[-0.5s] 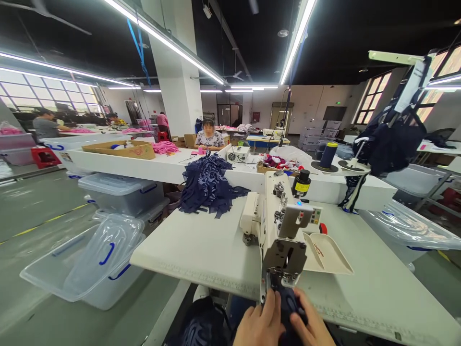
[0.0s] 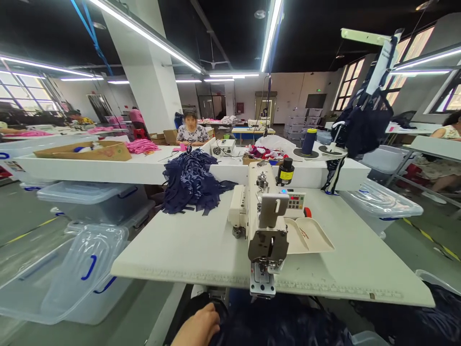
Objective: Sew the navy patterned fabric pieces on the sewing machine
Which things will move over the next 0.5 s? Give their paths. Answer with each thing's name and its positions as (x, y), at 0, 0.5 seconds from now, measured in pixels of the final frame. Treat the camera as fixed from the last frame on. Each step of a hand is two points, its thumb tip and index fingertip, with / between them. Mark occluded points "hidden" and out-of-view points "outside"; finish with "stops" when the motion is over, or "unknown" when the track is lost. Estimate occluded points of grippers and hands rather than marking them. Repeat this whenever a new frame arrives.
navy patterned fabric piece: (210, 313) (283, 327)
left hand: (214, 325)/(222, 330) (282, 339)/(267, 335)

